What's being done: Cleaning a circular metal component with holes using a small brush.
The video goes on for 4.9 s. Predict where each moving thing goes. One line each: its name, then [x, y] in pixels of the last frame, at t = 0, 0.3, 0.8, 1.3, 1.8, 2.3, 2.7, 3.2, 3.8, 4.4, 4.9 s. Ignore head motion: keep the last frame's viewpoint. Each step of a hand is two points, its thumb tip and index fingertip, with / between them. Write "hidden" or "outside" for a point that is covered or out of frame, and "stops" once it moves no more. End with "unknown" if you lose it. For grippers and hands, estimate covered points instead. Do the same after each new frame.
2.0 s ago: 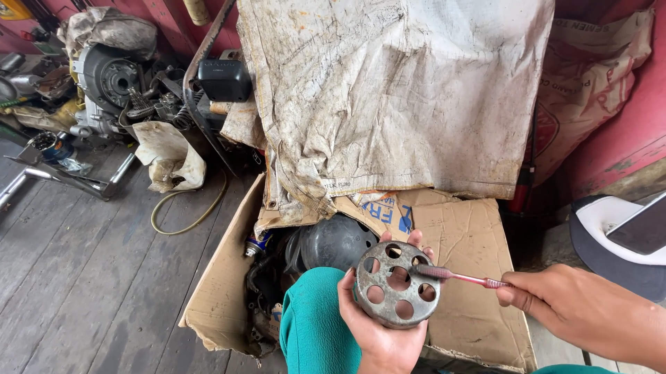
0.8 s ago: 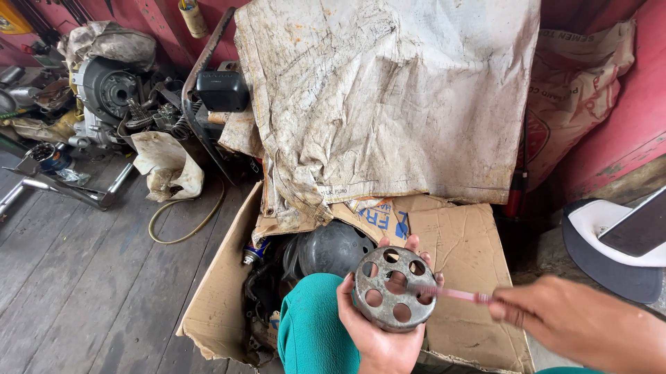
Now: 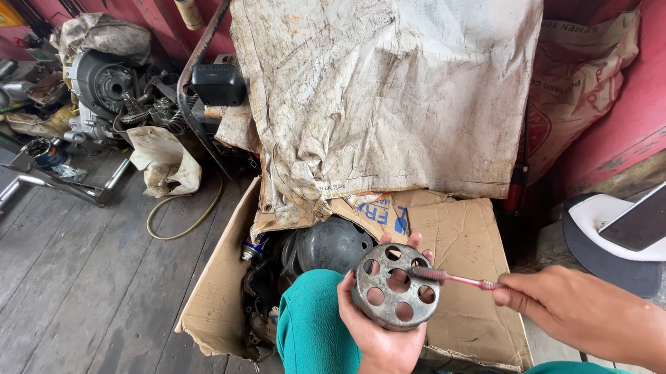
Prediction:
pink toothbrush: [465, 280] [465, 279] [463, 293] [462, 314] [463, 289] [464, 282] [460, 311] [463, 291] [459, 304] [455, 312] [462, 316]
right hand: [495, 305]/[515, 317] [495, 305]/[513, 315] [491, 309]/[517, 323] [490, 322]/[523, 337] [492, 312]/[520, 327] [494, 307]/[511, 318] [492, 322]/[519, 333] [492, 312]/[511, 325] [491, 315]/[513, 328] [488, 319]/[505, 332] [493, 324]/[522, 342]

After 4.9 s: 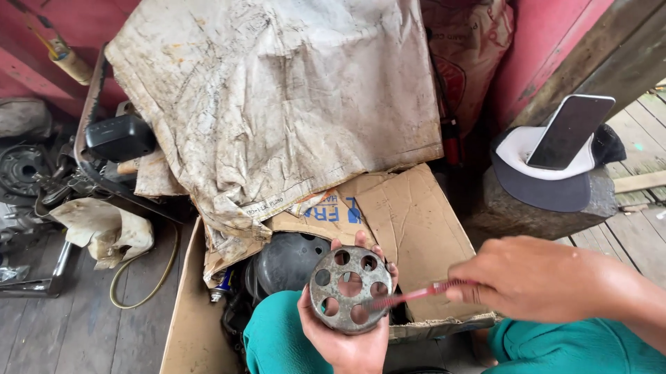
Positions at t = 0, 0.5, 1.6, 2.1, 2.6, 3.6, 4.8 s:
pink toothbrush: [419, 293] [426, 275] [408, 266] [409, 272] [409, 294] [409, 268] [415, 288]
right hand: [446, 293]/[479, 299] [457, 287]/[484, 293] [435, 279]/[467, 285] [437, 274]/[466, 282] [439, 291]/[471, 293] [439, 282]/[464, 286] [441, 292]/[472, 296]

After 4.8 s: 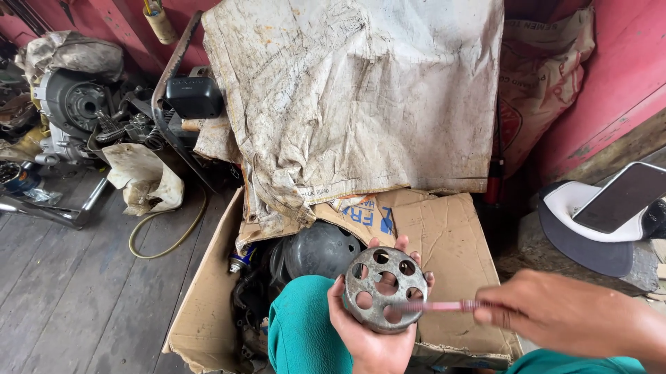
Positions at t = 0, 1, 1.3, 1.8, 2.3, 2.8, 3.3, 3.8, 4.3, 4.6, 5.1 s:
pink toothbrush: [445, 305] [445, 282] [447, 275] [447, 284] [445, 302] [446, 302] [445, 296] [447, 283] [443, 292] [446, 288] [445, 299]
right hand: [473, 314]/[503, 327] [471, 300]/[487, 313] [475, 295]/[478, 301] [475, 298]/[485, 309] [472, 305]/[478, 314] [478, 303]/[470, 305] [473, 302]/[470, 311] [477, 299]/[468, 299] [474, 297]/[471, 302] [474, 294]/[484, 307] [468, 300]/[494, 316]

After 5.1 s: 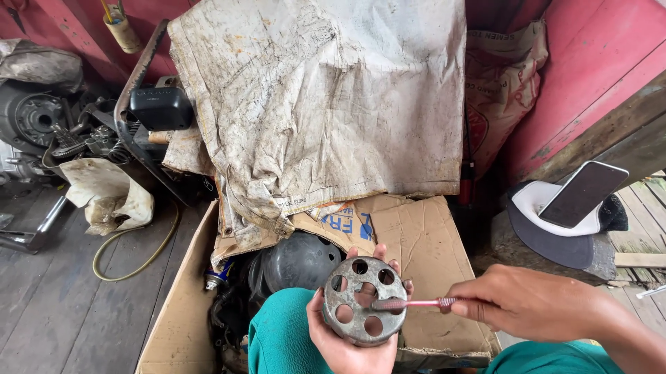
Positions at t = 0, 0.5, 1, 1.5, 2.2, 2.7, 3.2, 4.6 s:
pink toothbrush: [425, 303] [427, 311] [428, 295] [429, 285] [432, 301] [430, 311] [432, 311] [431, 293]
right hand: [447, 303]/[472, 317] [452, 313]/[470, 328] [452, 306]/[470, 320] [452, 297]/[471, 310] [457, 307]/[454, 315] [455, 313]/[468, 324] [458, 317]/[481, 329] [459, 310]/[470, 319]

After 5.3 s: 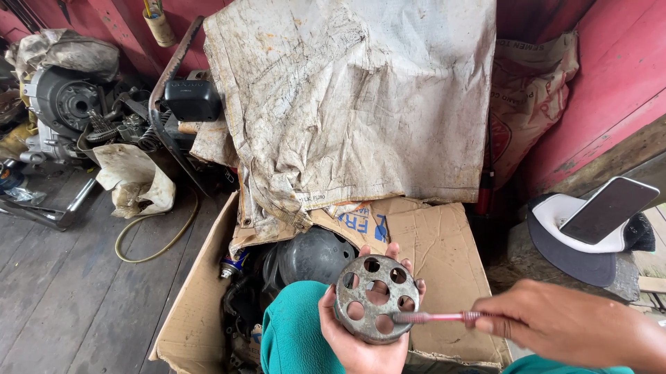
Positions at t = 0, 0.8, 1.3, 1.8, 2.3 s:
pink toothbrush: [446, 317] [447, 307] [447, 298] [449, 295] [448, 307]
right hand: [474, 319]/[487, 335] [473, 316]/[494, 330] [474, 316]/[485, 327] [475, 313]/[490, 326] [476, 316]/[481, 323]

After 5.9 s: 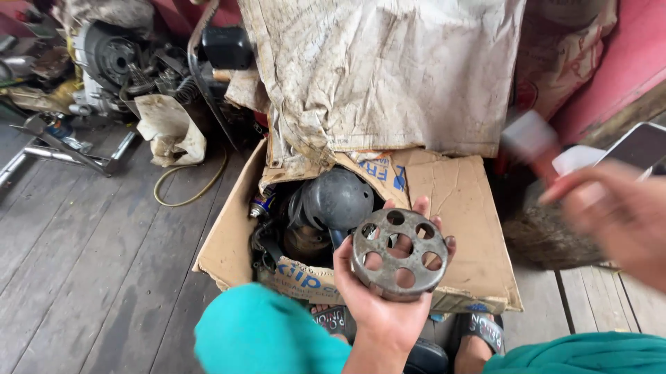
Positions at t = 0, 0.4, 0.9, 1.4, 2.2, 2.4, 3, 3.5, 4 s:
round metal clutch bell with holes: [400, 252] [402, 231] [432, 201] [424, 139] [410, 167] [411, 167] [411, 174] [408, 172] [406, 168]
pink toothbrush: [543, 164] [478, 226] [486, 218] [489, 157] [471, 177] [465, 188] [471, 183] [467, 193] [475, 171]
left hand: [351, 238]/[391, 207] [353, 226]/[385, 186] [383, 191]/[418, 156] [379, 127]/[421, 102] [375, 152]/[408, 131] [376, 151]/[410, 134] [377, 159]/[412, 143] [374, 157]/[408, 139] [374, 152]/[407, 133]
right hand: [574, 188]/[546, 207] [521, 243]/[508, 241] [525, 229]/[511, 236] [524, 178]/[529, 183] [498, 190]/[496, 198] [491, 197]/[490, 208] [497, 193]/[497, 206] [490, 203]/[483, 210] [498, 183]/[491, 190]

